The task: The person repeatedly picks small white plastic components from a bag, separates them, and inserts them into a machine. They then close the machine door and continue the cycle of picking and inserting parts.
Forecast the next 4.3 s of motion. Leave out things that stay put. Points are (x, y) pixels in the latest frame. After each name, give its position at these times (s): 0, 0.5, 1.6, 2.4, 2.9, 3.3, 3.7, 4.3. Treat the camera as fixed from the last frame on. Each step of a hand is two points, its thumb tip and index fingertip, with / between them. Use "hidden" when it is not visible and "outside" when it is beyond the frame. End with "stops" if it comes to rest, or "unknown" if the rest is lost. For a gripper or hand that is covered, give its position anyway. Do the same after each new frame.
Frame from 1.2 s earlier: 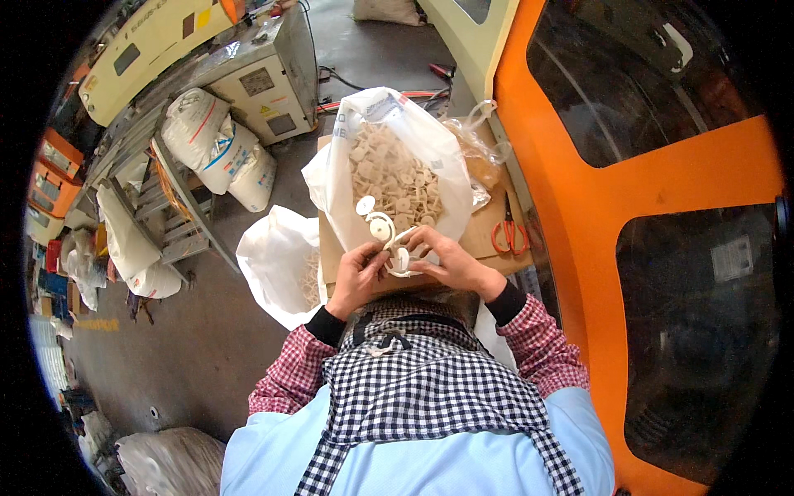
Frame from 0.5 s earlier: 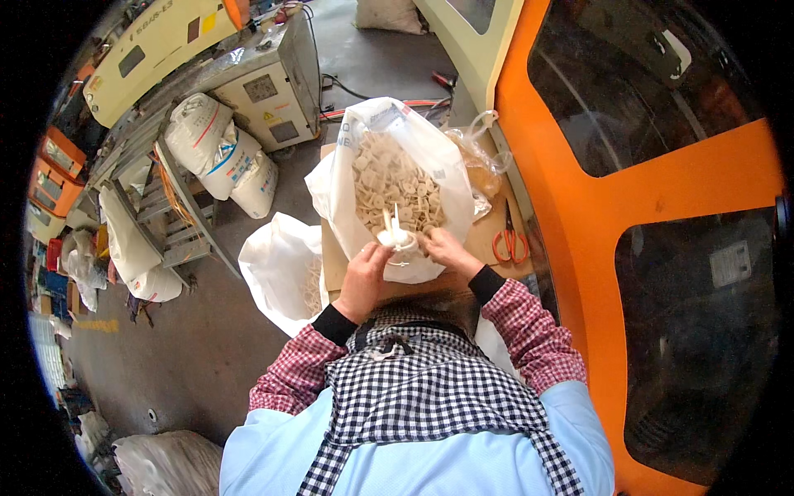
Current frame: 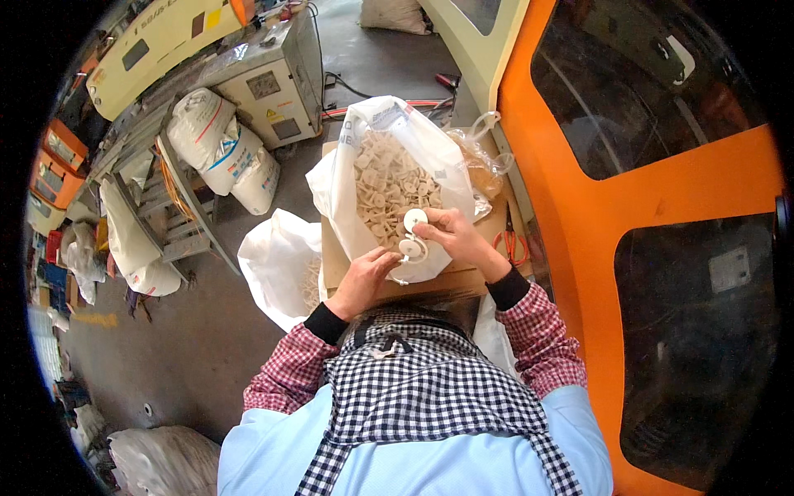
white plastic runner with round molded parts: (413, 241) (405, 258) (408, 275) (406, 275) (250, 276) (282, 272) hidden hidden
left hand: (387, 269)/(401, 259) (401, 264)/(422, 275) (389, 279)/(391, 269) (382, 300)/(383, 280) (263, 283)/(259, 280) (294, 282)/(288, 283) (301, 292)/(299, 298) (514, 383)/(550, 363)
right hand: (415, 228)/(406, 225) (403, 258)/(402, 228) (420, 276)/(410, 271) (408, 262)/(407, 269) (447, 220)/(451, 224) (456, 233)/(458, 235) (467, 245)/(470, 245) (487, 328)/(490, 313)

